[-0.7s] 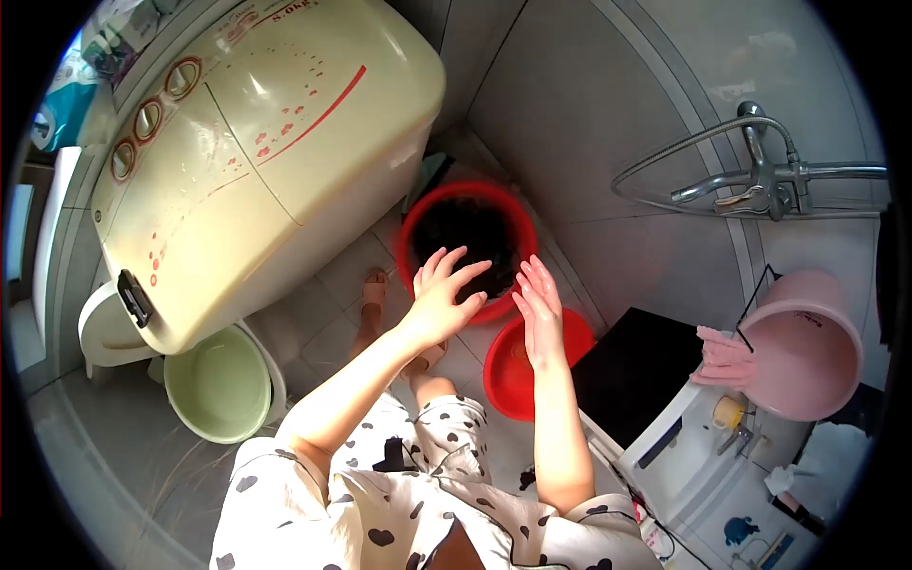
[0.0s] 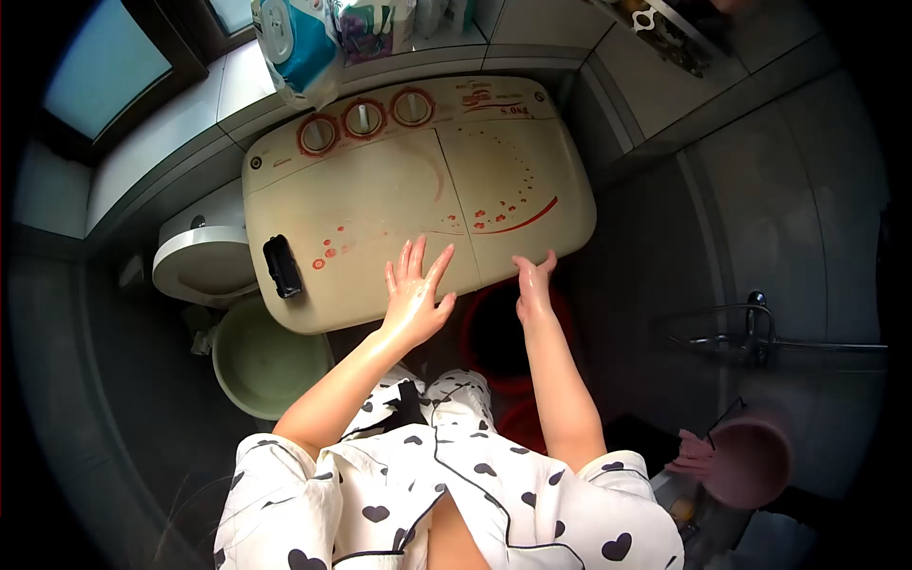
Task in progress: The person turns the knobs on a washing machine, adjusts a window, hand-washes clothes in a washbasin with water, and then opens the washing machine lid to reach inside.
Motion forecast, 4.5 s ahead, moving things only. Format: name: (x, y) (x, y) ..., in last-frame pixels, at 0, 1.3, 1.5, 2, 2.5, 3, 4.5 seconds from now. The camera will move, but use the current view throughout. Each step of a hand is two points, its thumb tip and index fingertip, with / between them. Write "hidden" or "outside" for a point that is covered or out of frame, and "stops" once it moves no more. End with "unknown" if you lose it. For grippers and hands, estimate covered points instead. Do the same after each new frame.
cream spin-tub outer lid: (513, 192) (513, 192) (513, 192) (514, 196) (512, 200) (566, 87) (519, 63)
round perforated inner spin-tub cover: hidden hidden hidden hidden hidden (568, 147) (521, 116)
left hand: (450, 296)/(451, 249) (368, 161)/(348, 124) (371, 164)/(353, 125) (468, 208)/(468, 164) (518, 234)/(520, 196) (558, 90)/(573, 63) (516, 157)/(528, 128)
right hand: (515, 257)/(549, 251) (357, 122)/(364, 105) (359, 125)/(364, 103) (532, 219)/(556, 205) (564, 240)/(558, 245) (630, 91)/(628, 91) (546, 104)/(556, 88)

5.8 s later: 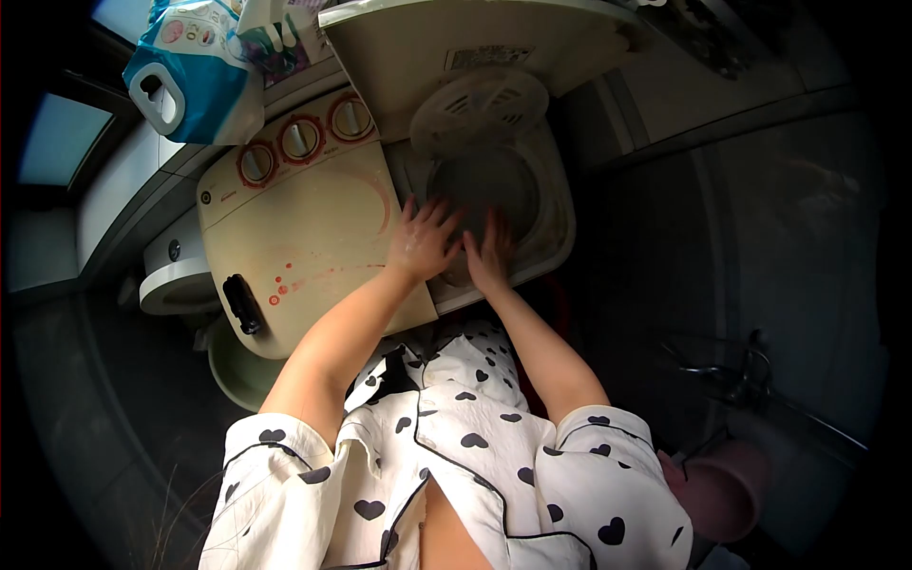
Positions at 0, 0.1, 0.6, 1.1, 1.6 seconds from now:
left hand: (457, 240)/(462, 208) (457, 240)/(461, 209) (452, 243)/(457, 216) (448, 245)/(451, 231) (450, 244)/(454, 230)

